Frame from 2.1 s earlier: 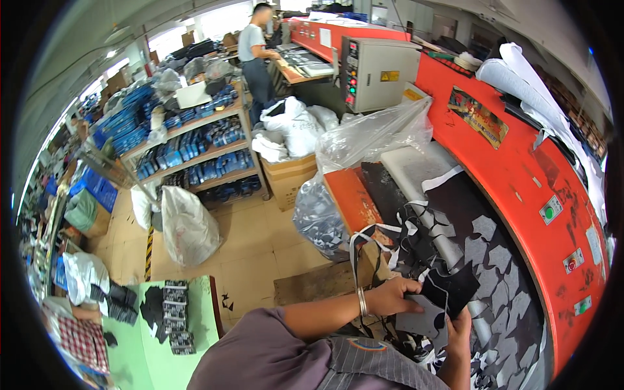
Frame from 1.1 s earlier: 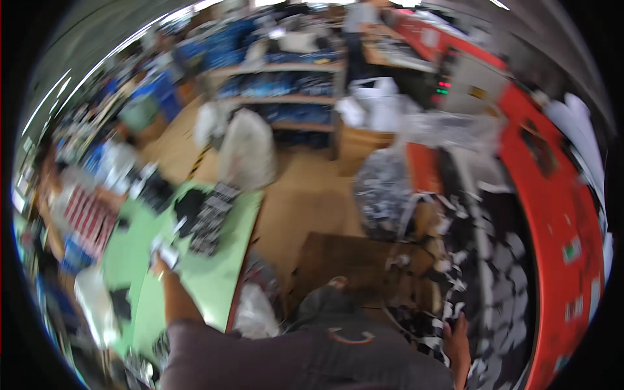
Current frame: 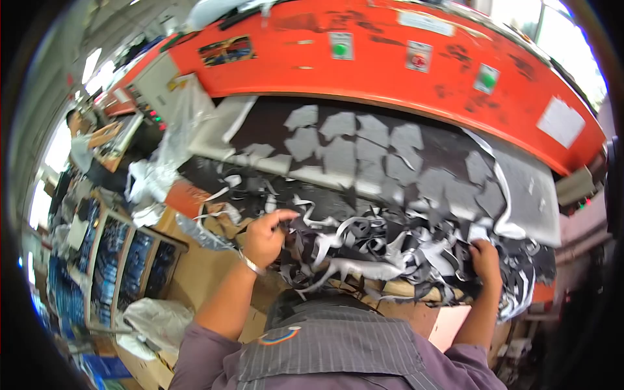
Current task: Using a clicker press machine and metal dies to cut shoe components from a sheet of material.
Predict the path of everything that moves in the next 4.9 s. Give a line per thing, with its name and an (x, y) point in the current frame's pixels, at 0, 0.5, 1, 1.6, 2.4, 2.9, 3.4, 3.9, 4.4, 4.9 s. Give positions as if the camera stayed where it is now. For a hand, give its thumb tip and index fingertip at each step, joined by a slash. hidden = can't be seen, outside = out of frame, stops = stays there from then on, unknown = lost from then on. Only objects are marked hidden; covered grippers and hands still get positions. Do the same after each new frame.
metal cutting die: hidden hidden (324, 141) (264, 139) (257, 140) (253, 140) (254, 135) (267, 136) (260, 134) (257, 134)
black material sheet with cut-outs: (361, 161) (338, 152) (311, 138) (296, 133) stops
left hand: (280, 230)/(293, 216) (220, 159)/(220, 154) (244, 138)/(247, 136) (209, 176)/(210, 170) (238, 149)/(238, 129) (232, 150)/(234, 130) (229, 142)/(224, 124) (238, 145)/(236, 125) stops
right hand: (470, 249)/(472, 244) (509, 244)/(511, 242) (333, 131)/(335, 130) (274, 138)/(279, 136) (263, 160)/(269, 136) (258, 156)/(261, 132) (251, 131)/(249, 130) (272, 126)/(278, 129) (256, 164)/(266, 137) (254, 162)/(262, 137)

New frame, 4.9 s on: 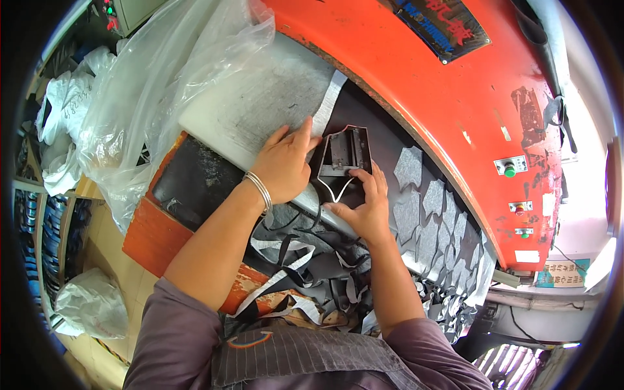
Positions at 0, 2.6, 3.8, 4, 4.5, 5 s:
metal cutting die: (344, 159) hidden (347, 150) (345, 158) (383, 113) (377, 115)
left hand: (299, 162)/(307, 119) (365, 208)/(357, 204) (352, 141)/(337, 114) (324, 152)/(318, 139) (321, 141)/(307, 108) (351, 133)/(352, 96)
right hand: (327, 207)/(354, 173) (448, 149)/(454, 129) (345, 198)/(339, 164) (358, 193)/(346, 171) (374, 145)/(372, 133) (374, 147)/(403, 113)

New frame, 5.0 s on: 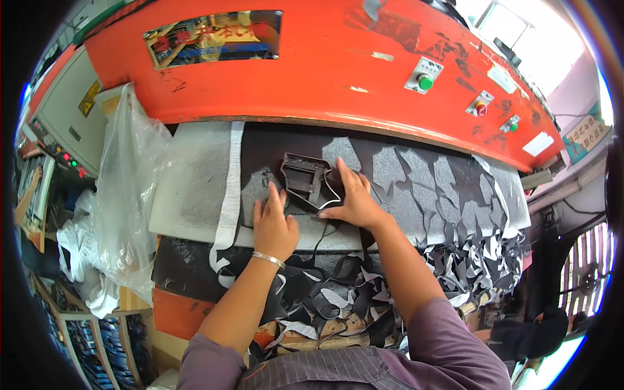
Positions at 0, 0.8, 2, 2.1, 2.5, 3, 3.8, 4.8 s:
metal cutting die: (309, 181) (304, 179) (296, 187) (303, 180) (311, 184) (303, 179) (305, 178) (311, 180)
left hand: (288, 218)/(267, 184) (277, 215)/(267, 180) (273, 218)/(259, 179) (268, 214)/(248, 176) (273, 215)/(253, 180) (279, 211)/(262, 176) stops
right hand: (321, 218)/(338, 160) (320, 220)/(333, 161) (306, 181)/(287, 169) (295, 184)/(279, 184) (323, 168)/(330, 171) (323, 183)/(329, 158) (325, 202)/(323, 176) (327, 184)/(333, 183)

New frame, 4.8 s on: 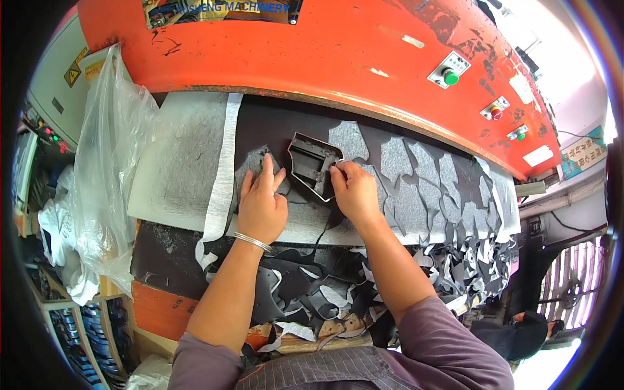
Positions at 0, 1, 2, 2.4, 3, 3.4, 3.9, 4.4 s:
left hand: (273, 196)/(265, 156) (263, 202)/(257, 159) (249, 188)/(246, 148) (254, 190)/(255, 147) (249, 202)/(247, 158) (243, 203)/(236, 157) (247, 201)/(236, 155) (249, 204)/(235, 156)
right hand: (331, 172)/(337, 171) (339, 193)/(343, 165) (344, 182)/(341, 166) (344, 185)/(342, 170) (337, 186)/(337, 169) (333, 188)/(331, 174) (334, 189)/(335, 160) (334, 191)/(337, 153)

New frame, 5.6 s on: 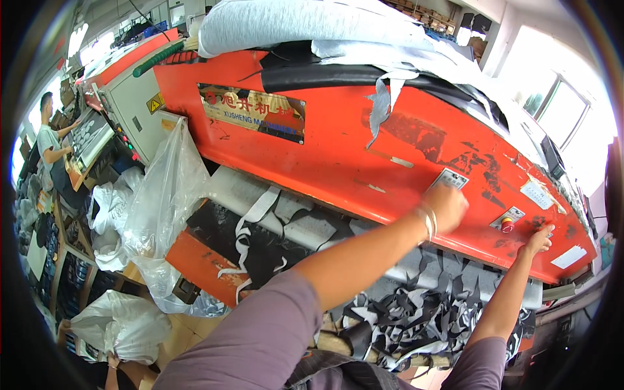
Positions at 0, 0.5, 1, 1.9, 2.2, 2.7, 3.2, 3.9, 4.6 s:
metal cutting die: hidden hidden hidden (307, 341) (279, 347) (296, 235) (279, 233) (279, 241) (282, 238)
cut shoe piece, black with gray backing: hidden hidden hidden (296, 332) (283, 337) (261, 344) stops
left hand: (464, 205)/(454, 211) (319, 322)/(313, 318) (307, 344)/(299, 341) (281, 366)/(280, 316) (278, 366)/(278, 328) (246, 313)/(245, 297) (254, 257)/(249, 227) (252, 267)/(247, 238) (250, 265)/(247, 236)
right hand: (552, 227)/(547, 241) (415, 291)/(420, 273) (333, 273)/(346, 247) (308, 368)/(306, 346) (275, 381)/(276, 357) (279, 252)/(302, 246) (281, 258)/(302, 223) (298, 265)/(301, 253) (296, 262)/(298, 253)

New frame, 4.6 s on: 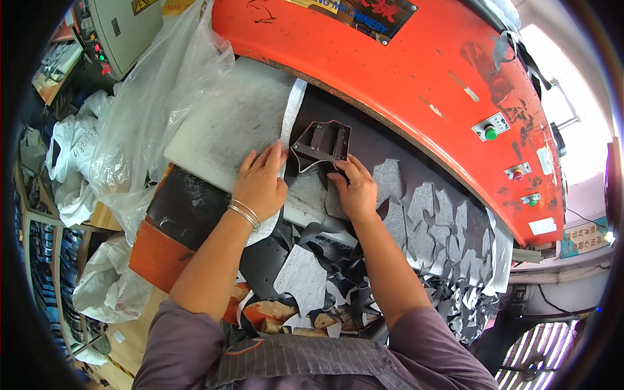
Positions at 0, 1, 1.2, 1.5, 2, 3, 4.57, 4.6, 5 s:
metal cutting die: (321, 145) hidden hidden hidden hidden (320, 209) (356, 144) (357, 142) (358, 137)
left hand: (276, 179)/(275, 142) (492, 155)/(481, 157) (472, 162)/(459, 164) (365, 238)/(352, 237) (345, 276)/(333, 278) (309, 229)/(303, 190) (321, 163)/(320, 129) (321, 163)/(319, 128) (323, 155)/(321, 121)
right hand: (333, 175)/(337, 163) (541, 202)/(534, 209) (539, 202)/(534, 206) (547, 201)/(549, 194) (362, 171)/(363, 152) (340, 237)/(342, 231) (367, 165)/(379, 140) (366, 164)/(378, 139) (367, 156)/(380, 132)

